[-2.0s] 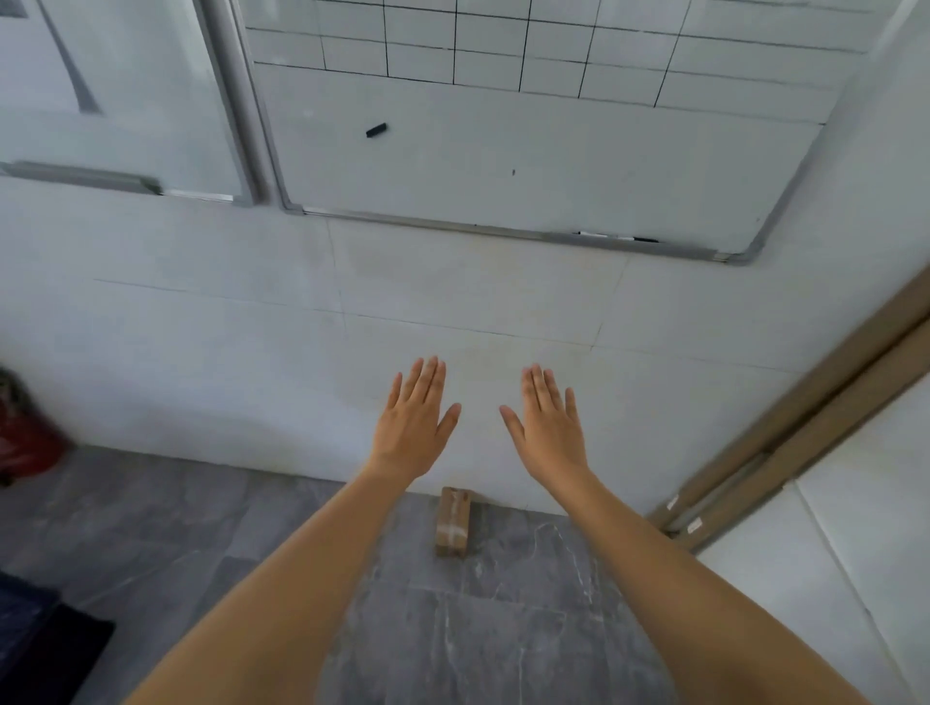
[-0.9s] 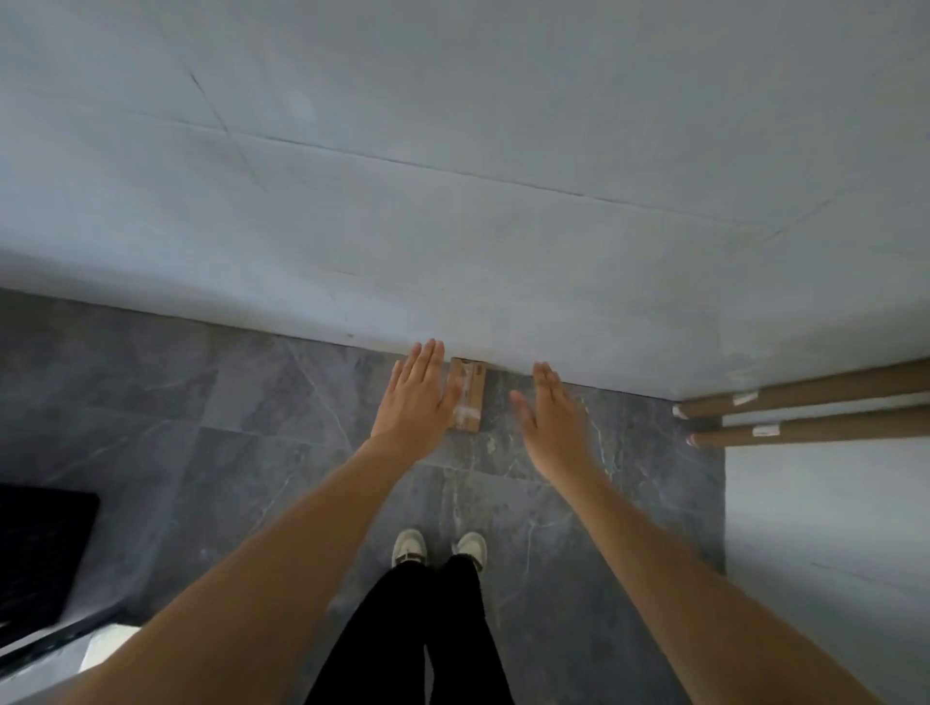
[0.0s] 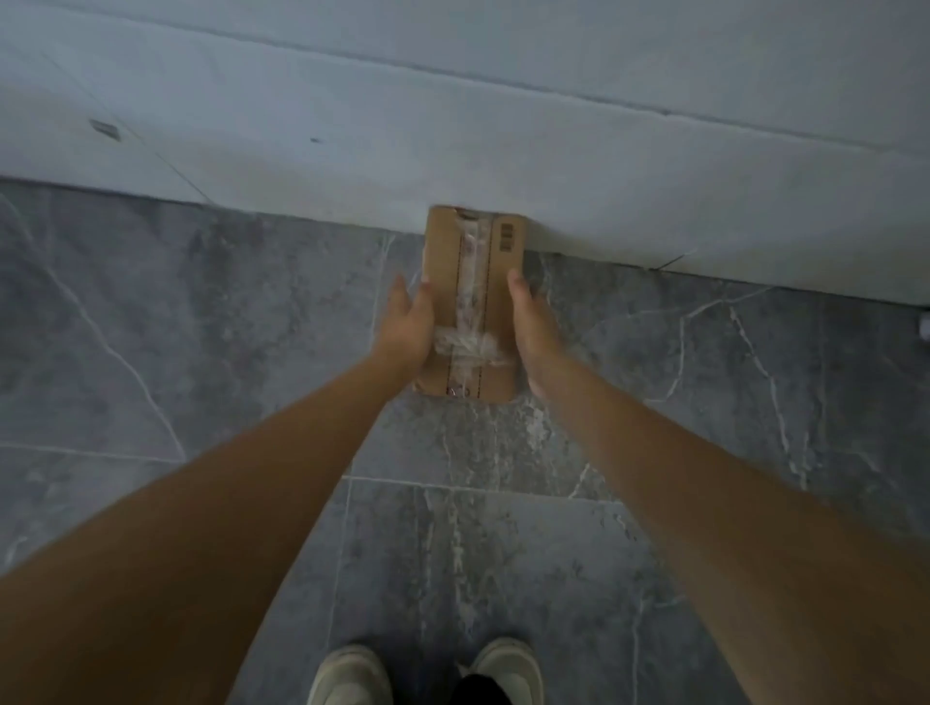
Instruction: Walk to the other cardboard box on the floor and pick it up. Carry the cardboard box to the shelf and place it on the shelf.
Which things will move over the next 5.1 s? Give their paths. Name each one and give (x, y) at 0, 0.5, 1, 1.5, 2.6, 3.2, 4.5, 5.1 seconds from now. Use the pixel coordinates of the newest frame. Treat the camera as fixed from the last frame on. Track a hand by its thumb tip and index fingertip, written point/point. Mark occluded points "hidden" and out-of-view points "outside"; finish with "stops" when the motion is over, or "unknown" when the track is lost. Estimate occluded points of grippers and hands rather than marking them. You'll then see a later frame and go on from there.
small cardboard box labeled 济南: (471, 302) (491, 301) hidden hidden hidden hidden hidden hidden
left hand: (425, 278)/(402, 278) (411, 215)/(415, 245) unknown
right hand: (507, 270)/(513, 289) (555, 229)/(533, 255) unknown

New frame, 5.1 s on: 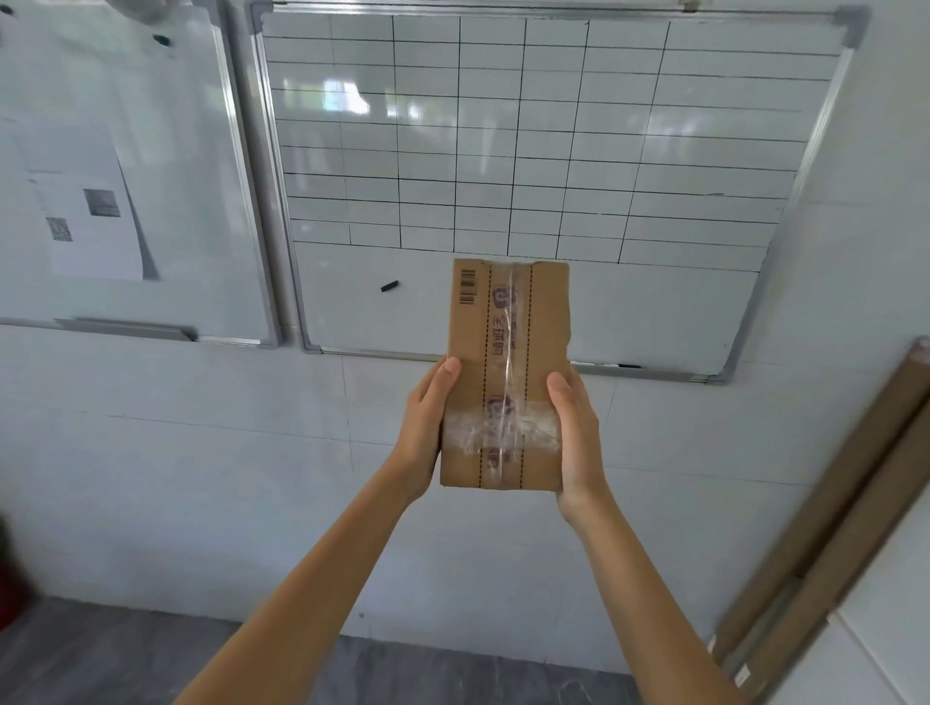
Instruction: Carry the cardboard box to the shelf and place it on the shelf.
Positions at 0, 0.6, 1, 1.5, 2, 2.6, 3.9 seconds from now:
small cardboard box labeled 济南: (504, 375) (504, 388) (499, 395) (500, 426) (536, 393) (500, 398) (501, 421)
left hand: (463, 359)/(480, 362) (490, 389)/(489, 378) (483, 395)/(486, 388) (486, 412)/(498, 406) (458, 421)/(462, 416) (423, 375)/(439, 389) (459, 353)/(478, 358)
right hand: (543, 374)/(541, 352) (526, 398)/(543, 357) (526, 395)/(541, 362) (562, 364)/(546, 368) (607, 374)/(603, 377) (578, 388)/(565, 391) (531, 381)/(534, 350)

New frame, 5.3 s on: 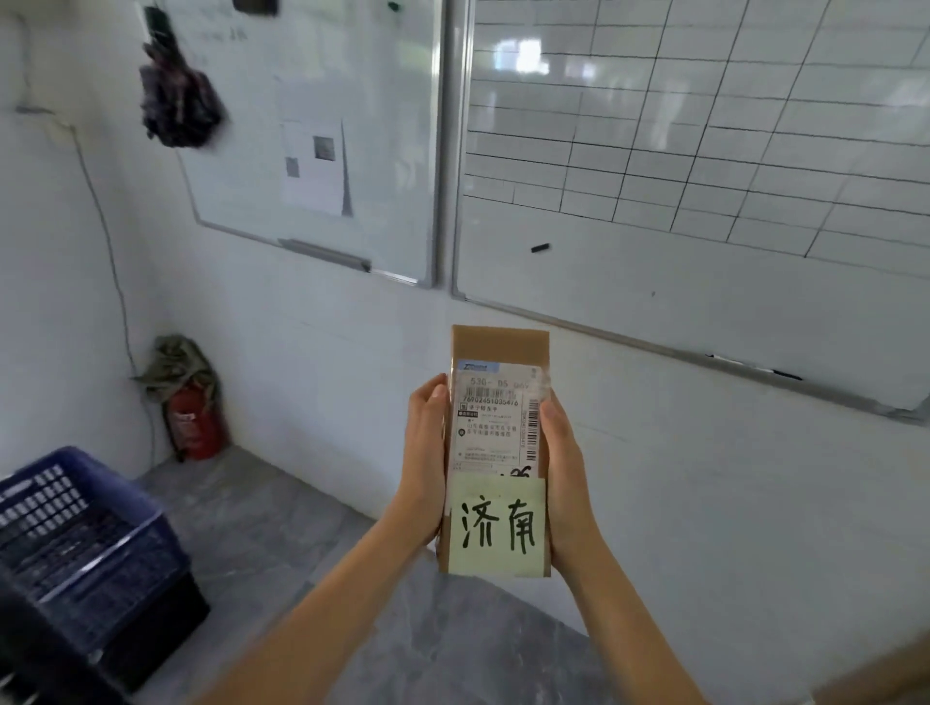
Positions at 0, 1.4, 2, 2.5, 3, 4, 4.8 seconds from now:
small cardboard box labeled 济南: (497, 451) outside hidden hidden hidden hidden hidden
right hand: (529, 400)/(517, 393) outside unknown

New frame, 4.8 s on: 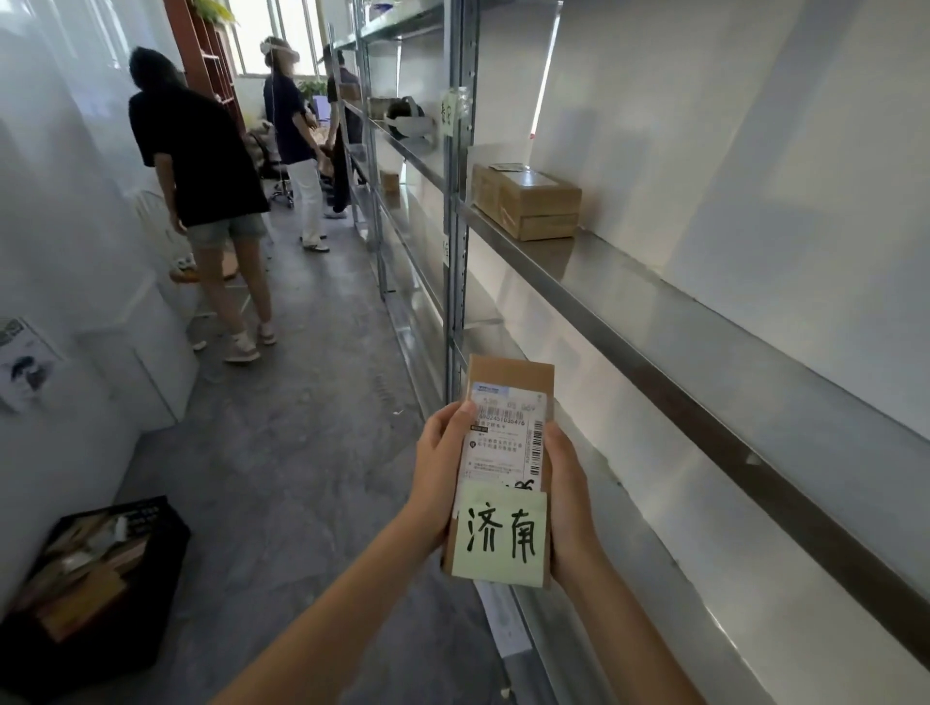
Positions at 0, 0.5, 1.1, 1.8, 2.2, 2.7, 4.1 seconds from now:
small cardboard box labeled 济南: (501, 471) (434, 394) (428, 340) (444, 310) (430, 302) (410, 298) (466, 321)
left hand: (475, 407)/(475, 414) (417, 344)/(426, 354) (418, 299)/(426, 310) (440, 277)/(446, 289) (432, 273)/(439, 285) (417, 266)/(432, 286) (450, 288)/(464, 295)
right hand: (543, 428)/(515, 431) (462, 355)/(458, 365) (452, 306)/(451, 323) (464, 284)/(464, 299) (448, 277)/(454, 294) (429, 278)/(444, 295) (492, 330)/(493, 355)

